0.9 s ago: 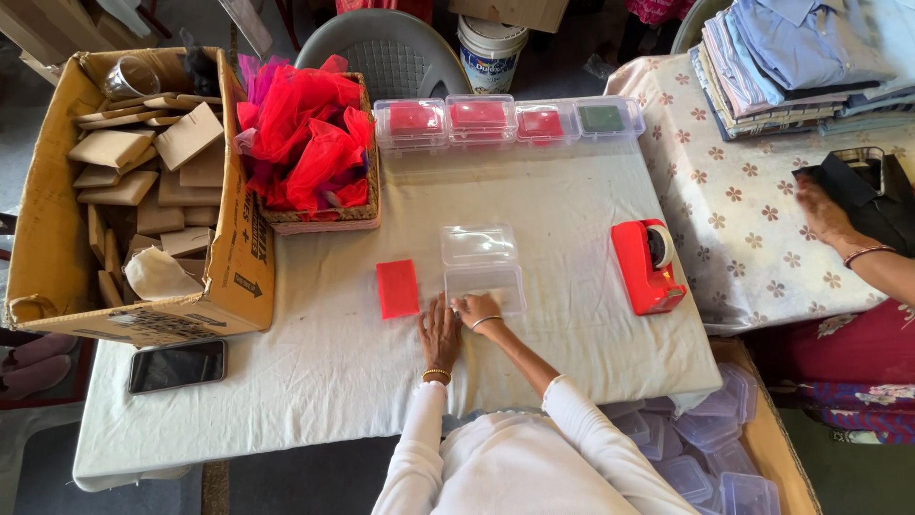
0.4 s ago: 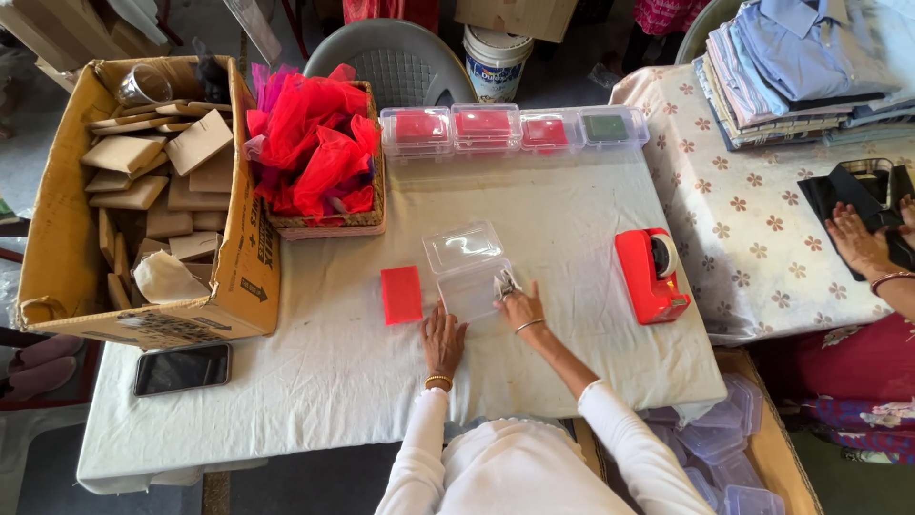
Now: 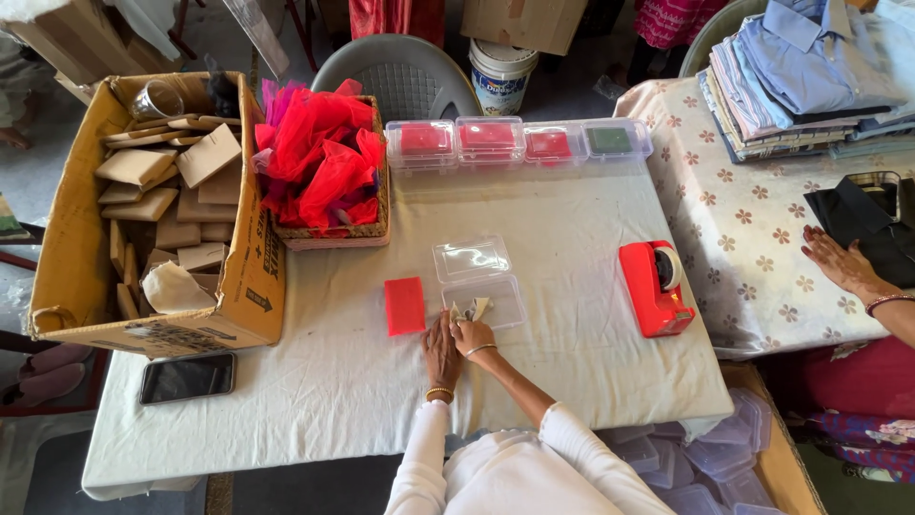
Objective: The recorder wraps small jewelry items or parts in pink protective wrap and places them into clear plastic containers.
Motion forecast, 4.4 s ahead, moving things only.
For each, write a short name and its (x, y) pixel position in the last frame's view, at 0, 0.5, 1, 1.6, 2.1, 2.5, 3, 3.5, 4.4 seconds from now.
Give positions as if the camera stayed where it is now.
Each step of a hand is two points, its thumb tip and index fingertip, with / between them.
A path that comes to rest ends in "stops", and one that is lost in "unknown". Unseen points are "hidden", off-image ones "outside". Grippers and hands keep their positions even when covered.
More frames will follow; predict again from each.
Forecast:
small whitish wiping cloth: (470, 309) (500, 288) (495, 303) (471, 301) (509, 299) (467, 298) (506, 316) (467, 303) (462, 298)
right hand: (449, 324)/(459, 332) (489, 301)/(488, 302) (497, 314)/(490, 313) (455, 318)/(455, 308) (500, 318)/(501, 316) (463, 310)/(457, 306) (507, 322)/(509, 317) (472, 306)/(464, 301) (458, 299)/(467, 291)

